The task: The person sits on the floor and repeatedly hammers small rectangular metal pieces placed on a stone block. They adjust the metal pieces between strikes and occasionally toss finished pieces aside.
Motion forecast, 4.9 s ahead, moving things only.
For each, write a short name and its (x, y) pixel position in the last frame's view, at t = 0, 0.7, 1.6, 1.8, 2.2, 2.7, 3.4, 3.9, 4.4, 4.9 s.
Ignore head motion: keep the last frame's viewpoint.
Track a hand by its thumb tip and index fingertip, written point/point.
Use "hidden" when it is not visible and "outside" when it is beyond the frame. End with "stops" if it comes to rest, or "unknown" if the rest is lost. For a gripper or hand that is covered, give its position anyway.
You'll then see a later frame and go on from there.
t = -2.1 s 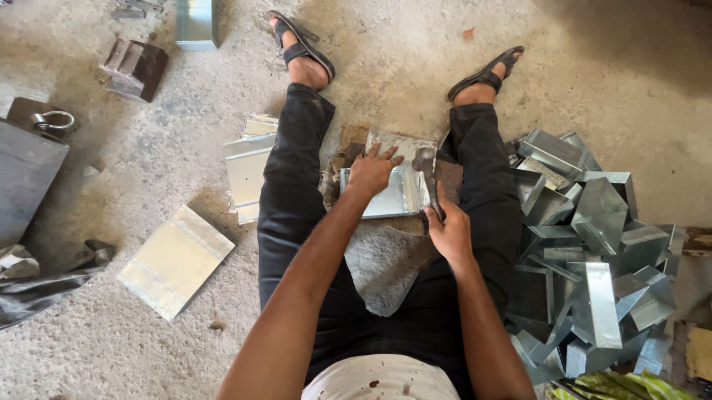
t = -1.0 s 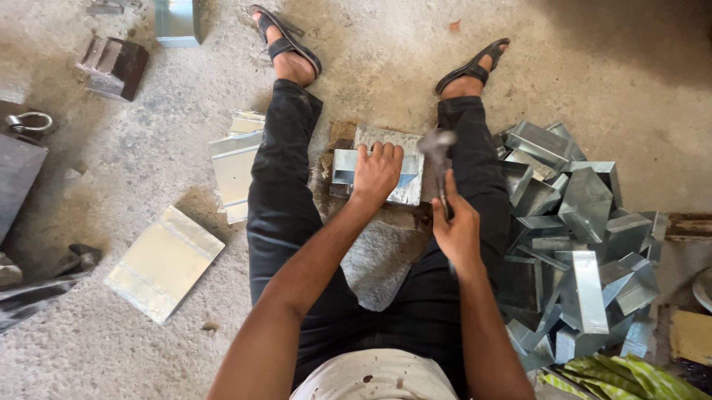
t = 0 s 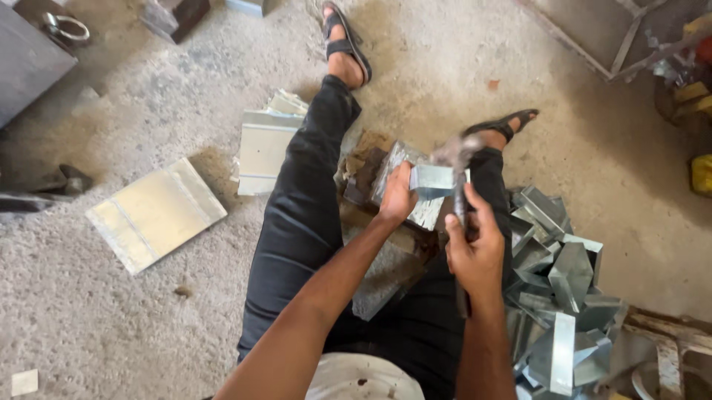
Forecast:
ball-peen hammer: (459, 200) (450, 202) (431, 246) (431, 248) (436, 250) (445, 245) (459, 240) (434, 258) (438, 263) (514, 243)
folded sheet-metal box: (436, 180) (431, 177) (383, 178) (387, 181) (399, 193) (382, 210) (380, 214) (381, 209) (415, 185) (439, 179)
left hand: (411, 189)/(413, 169) (405, 188)/(407, 166) (371, 167)/(366, 141) (371, 168)/(371, 140) (404, 171)/(417, 139) (373, 188)/(381, 160) (373, 184)/(380, 160) (405, 192)/(402, 173) (387, 185)/(389, 188) (404, 173)/(409, 181)
right hand: (449, 220)/(466, 189) (442, 219)/(458, 191) (423, 255)/(440, 240) (422, 259)/(440, 243) (427, 260)/(444, 246) (435, 257)/(451, 240) (448, 257)/(467, 241) (426, 266)/(442, 255) (432, 264)/(444, 250) (489, 275)/(531, 255)

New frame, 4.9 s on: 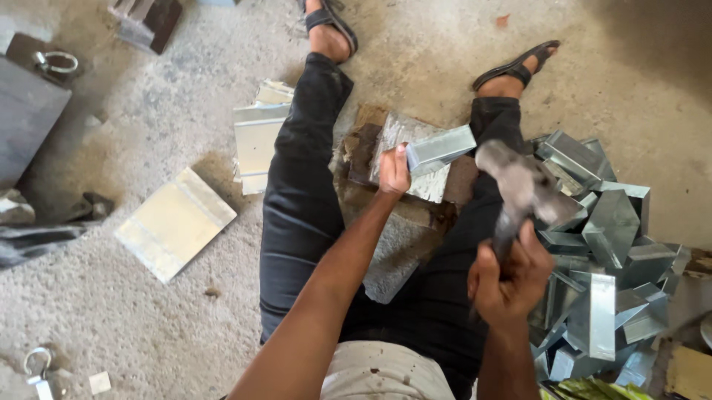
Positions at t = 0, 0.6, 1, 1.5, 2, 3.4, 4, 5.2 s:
ball-peen hammer: (512, 217) (443, 194) (455, 231) (457, 243) (465, 227) (479, 209) (465, 225) (438, 171)
folded sheet-metal box: (439, 149) (437, 146) (372, 149) (387, 162) (388, 193) (400, 176) (405, 178) (434, 149)
left hand: (401, 148)/(409, 156) (398, 146)/(410, 152) (403, 163)/(404, 148) (411, 175)/(423, 168) (400, 171)/(422, 165) (420, 171)/(422, 169) (423, 171)/(425, 167) (407, 163)/(407, 143)
right hand: (488, 253)/(530, 228) (438, 223)/(450, 191) (449, 238)/(461, 218) (448, 247)/(465, 229) (455, 245)/(474, 222) (474, 224)/(489, 201) (455, 230)/(470, 219) (435, 200)/(442, 169)

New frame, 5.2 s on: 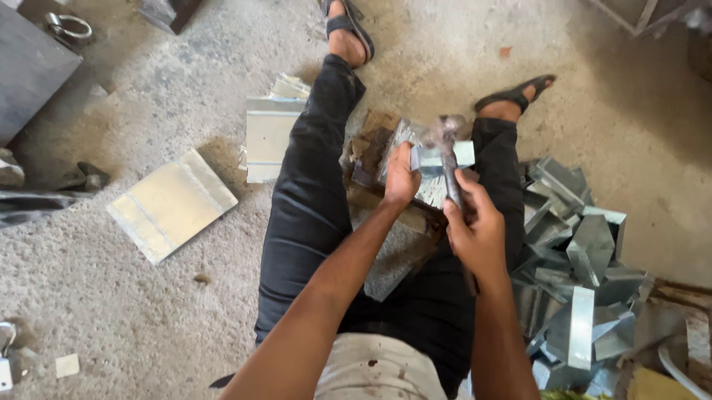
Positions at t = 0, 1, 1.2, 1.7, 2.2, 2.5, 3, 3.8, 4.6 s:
ball-peen hammer: (452, 178) (478, 194) (514, 189) (488, 202) (452, 229) (441, 238) (437, 242) (424, 253) (452, 195)
folded sheet-metal box: (441, 157) (421, 167) (413, 171) (416, 175) (412, 176) (413, 157) (403, 164) (405, 164) (453, 152)
left hand: (412, 168)/(415, 148) (415, 165)/(424, 148) (428, 162)/(431, 154) (423, 166)/(426, 163) (422, 164)/(424, 160) (433, 159)/(434, 140) (432, 172)/(410, 176) (441, 147)/(417, 162) (420, 143)/(419, 159)
right hand: (446, 205)/(456, 176) (468, 224)/(485, 197) (499, 219)/(520, 196) (477, 219)/(492, 200) (443, 236)/(459, 221) (431, 249)/(449, 234) (430, 247)/(448, 235) (409, 259)/(429, 239) (454, 228)/(467, 203)

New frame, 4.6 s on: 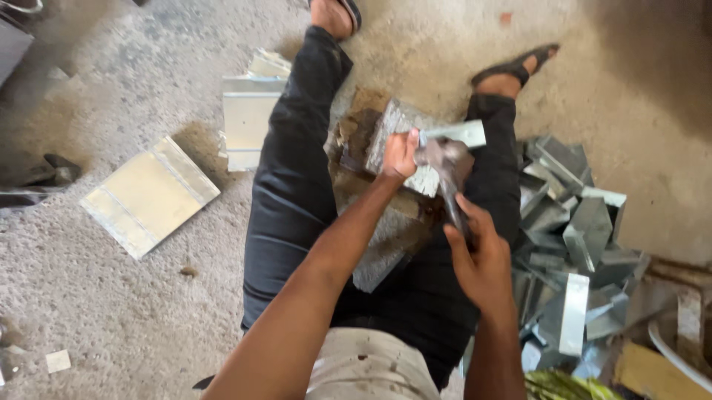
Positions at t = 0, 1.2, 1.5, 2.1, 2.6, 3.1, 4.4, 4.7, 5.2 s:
ball-peen hammer: (449, 189) (439, 224) (479, 218) (473, 208) (446, 219) (453, 229) (476, 246) (468, 213) (447, 222)
folded sheet-metal box: (452, 137) (460, 161) (437, 194) (431, 189) (427, 172) outside outside outside hidden
folded sheet-metal box: (570, 314) (570, 314) (570, 314) (570, 314) (570, 314) (570, 314) (430, 188) (415, 182) (380, 177)
left hand: (416, 127)/(416, 144) (430, 162)/(426, 123) (387, 162)/(392, 130) (385, 161)/(388, 131) (357, 147)/(337, 127) (364, 115)/(370, 101) (367, 164)/(365, 152) (408, 168)/(409, 146) (408, 165)/(426, 158)
right hand: (452, 224)/(466, 197) (426, 235)/(445, 218) (459, 235)/(483, 215) (459, 231)/(476, 214) (434, 225)/(448, 214) (439, 237)/(453, 225) (427, 231)/(419, 213) (445, 217)/(466, 197) (444, 224)/(438, 218)

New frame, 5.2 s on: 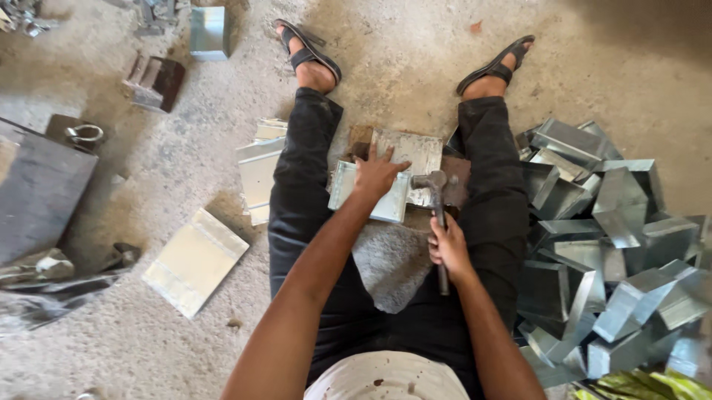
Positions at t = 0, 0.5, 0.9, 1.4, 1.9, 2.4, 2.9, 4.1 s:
ball-peen hammer: (438, 217) (424, 191) (445, 211) (548, 183) (451, 192) (442, 188) (431, 235) (433, 192)
folded sheet-metal box: (370, 191) (374, 186) (383, 168) (379, 169) (380, 169) (380, 171) (400, 150) (381, 163)
left hand: (392, 173)/(409, 163) (392, 163)/(406, 149) (397, 154)/(415, 138) (402, 158)/(400, 157) (402, 156)/(400, 156) (402, 159)/(400, 158) (378, 156)/(377, 138) (367, 157)/(358, 123)
right hand: (433, 219)/(431, 215) (422, 210)/(432, 190) (440, 220)/(442, 209) (502, 219)/(537, 200) (444, 202)/(453, 179) (438, 205)/(447, 182) (423, 258)/(434, 226) (426, 211)/(436, 186)

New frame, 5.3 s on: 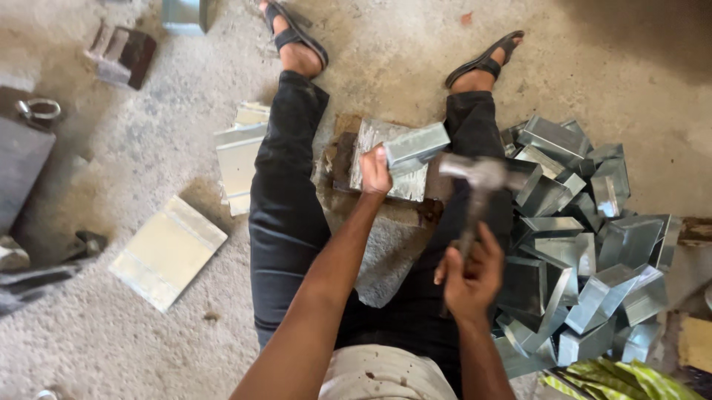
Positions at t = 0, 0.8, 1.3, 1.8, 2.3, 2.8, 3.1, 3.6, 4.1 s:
ball-peen hammer: (474, 213) (437, 178) (428, 199) (424, 209) (427, 201) (428, 198) (425, 207) (427, 213) (436, 213)
folded sheet-metal box: (415, 149) (408, 141) (349, 146) (370, 154) (367, 192) (369, 193) (372, 172) (381, 172) (374, 185)
left hand: (382, 151)/(389, 157) (377, 141)/(384, 151) (378, 162)/(376, 158) (377, 171)/(373, 147) (347, 188)/(341, 156) (349, 188)/(341, 157) (359, 172)/(327, 153) (364, 190)/(381, 167) (390, 173)/(400, 154)
right hand: (453, 251)/(483, 226) (433, 215)/(443, 192) (425, 228)/(434, 202) (411, 229)/(426, 208) (417, 228)/(434, 204) (424, 225)/(435, 200) (420, 236)/(432, 210) (418, 235)/(433, 209) (427, 235)/(442, 213)

